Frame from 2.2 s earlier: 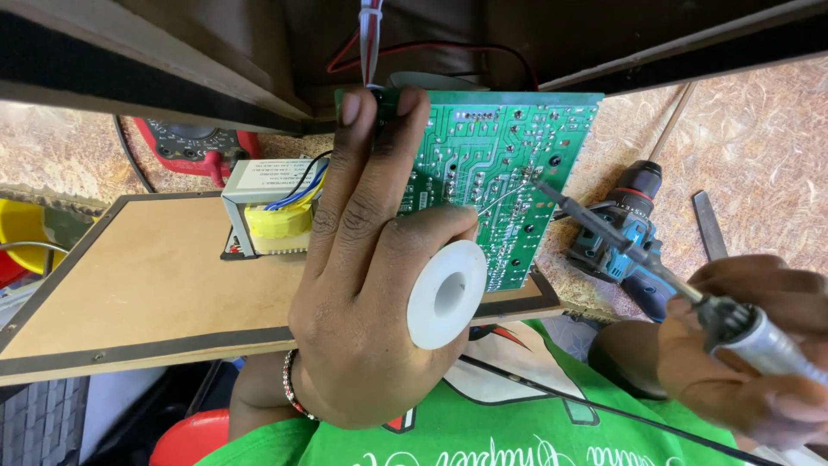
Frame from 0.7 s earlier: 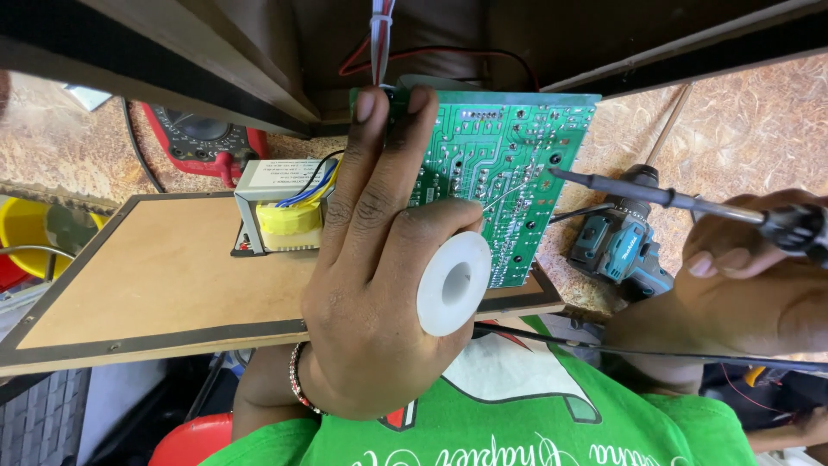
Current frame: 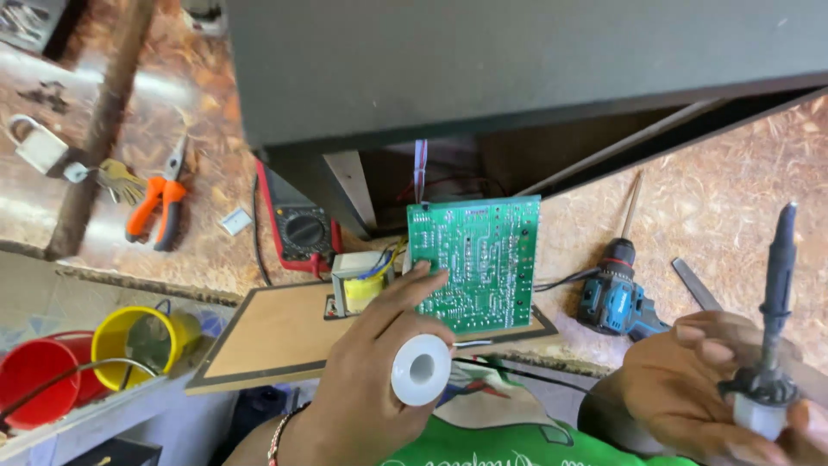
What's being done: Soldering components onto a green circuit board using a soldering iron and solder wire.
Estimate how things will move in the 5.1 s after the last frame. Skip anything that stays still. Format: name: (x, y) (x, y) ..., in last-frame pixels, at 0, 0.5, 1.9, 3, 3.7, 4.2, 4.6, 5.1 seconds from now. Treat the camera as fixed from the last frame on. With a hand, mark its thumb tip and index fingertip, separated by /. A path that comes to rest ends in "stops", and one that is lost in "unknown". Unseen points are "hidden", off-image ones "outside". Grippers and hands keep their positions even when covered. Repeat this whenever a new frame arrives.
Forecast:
soldering iron: (761, 386) outside (560, 352) (558, 344) (531, 346) (524, 344) (522, 349) (539, 357)
white spool of solder wire: (420, 370) (376, 382) (426, 283) stops
left hand: (453, 376)/(451, 338) (385, 396)/(407, 359) (451, 271)/(466, 269) (445, 269)/(464, 271) (444, 278)/(466, 272) (441, 274)/(463, 272) stops
right hand: (769, 461)/(798, 407) outside (540, 374)/(572, 342) (549, 364)/(573, 348) (521, 357)/(527, 364) (496, 368)/(506, 342) (496, 375)/(503, 345) (513, 387)/(514, 354)

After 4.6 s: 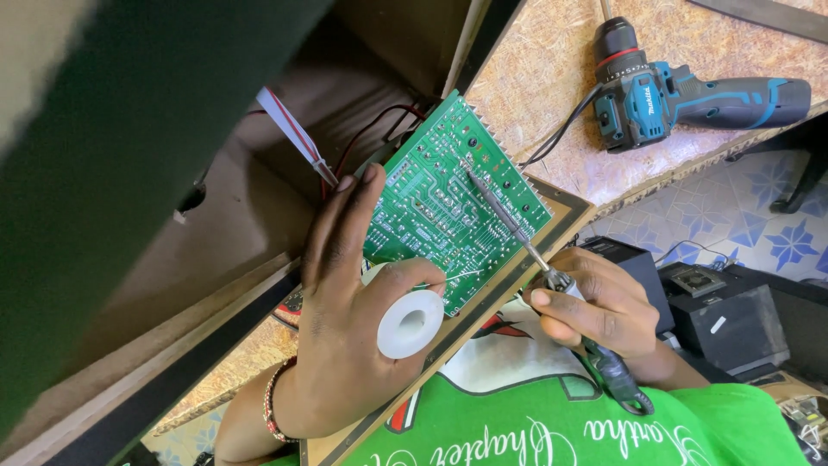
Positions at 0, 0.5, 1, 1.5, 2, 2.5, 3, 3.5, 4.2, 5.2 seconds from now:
soldering iron: (560, 283) (583, 284) (569, 282) (572, 281) (608, 280) (595, 280) (591, 278) (597, 270) (655, 245) (618, 293)
left hand: (420, 293)/(440, 280) (417, 294)/(438, 286) (417, 300)/(436, 286) (417, 294)/(433, 285) (418, 298)/(430, 288) (411, 296)/(431, 293) (408, 303)/(429, 294) (407, 304)/(427, 294) (426, 294)/(435, 284) (428, 292)/(435, 287)
right hand: (550, 329)/(538, 292) (573, 332)/(555, 298) (569, 332)/(548, 295) (575, 329)/(553, 295) (623, 289)/(620, 292) (599, 308)/(612, 284) (595, 307)/(609, 281) (607, 309)/(615, 268) (677, 236)/(664, 242) (656, 301)/(593, 302)

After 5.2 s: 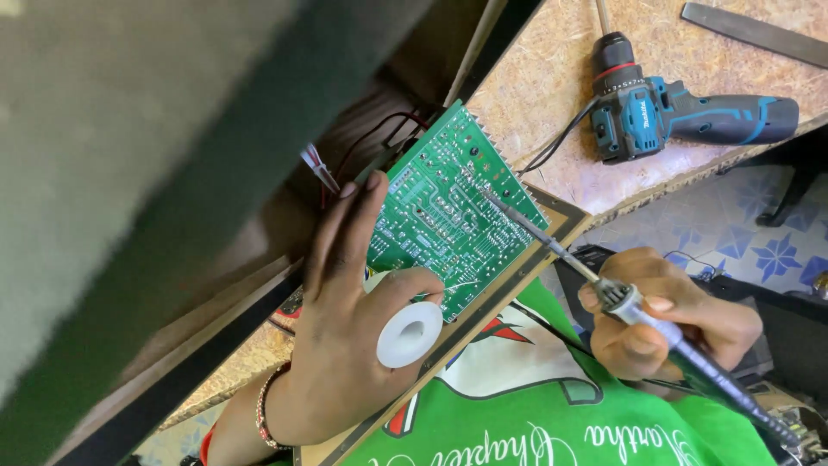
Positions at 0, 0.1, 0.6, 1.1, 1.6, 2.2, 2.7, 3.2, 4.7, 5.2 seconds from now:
soldering iron: (616, 298) (610, 294) (601, 281) (599, 287) (604, 287) (581, 290) (577, 288) (562, 292) (629, 229) hidden
white spool of solder wire: (409, 334) (410, 335) (408, 335) (406, 335) (412, 333) (421, 332) (415, 333) (412, 330) outside outside
left hand: (429, 293)/(437, 288) (429, 294)/(436, 289) (423, 291)/(432, 288) (414, 327)/(435, 295) outside/(453, 427) (403, 376)/(410, 355) (436, 425)/(450, 393) (415, 326)/(435, 294) outside/(379, 456) outside
right hand: (653, 307)/(590, 307) (637, 308)/(590, 298) (629, 305)/(608, 290) (631, 287)/(580, 298) (637, 286)/(578, 289) (613, 302)/(552, 287) (602, 313)/(573, 285) (560, 346)/(565, 306) (660, 232)/(635, 220) unknown

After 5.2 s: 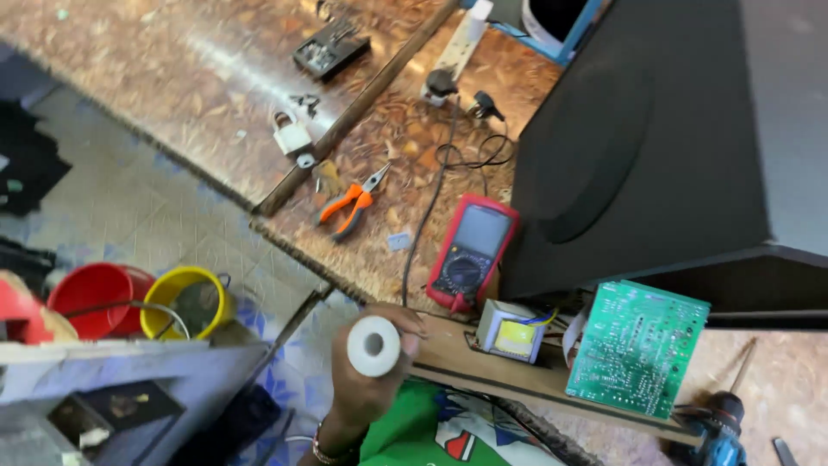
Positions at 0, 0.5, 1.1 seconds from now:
white spool of solder wire: (374, 346) (365, 298) (319, 224)
left hand: (414, 337)/(416, 331) (395, 296)/(396, 291) (336, 229)/(342, 221)

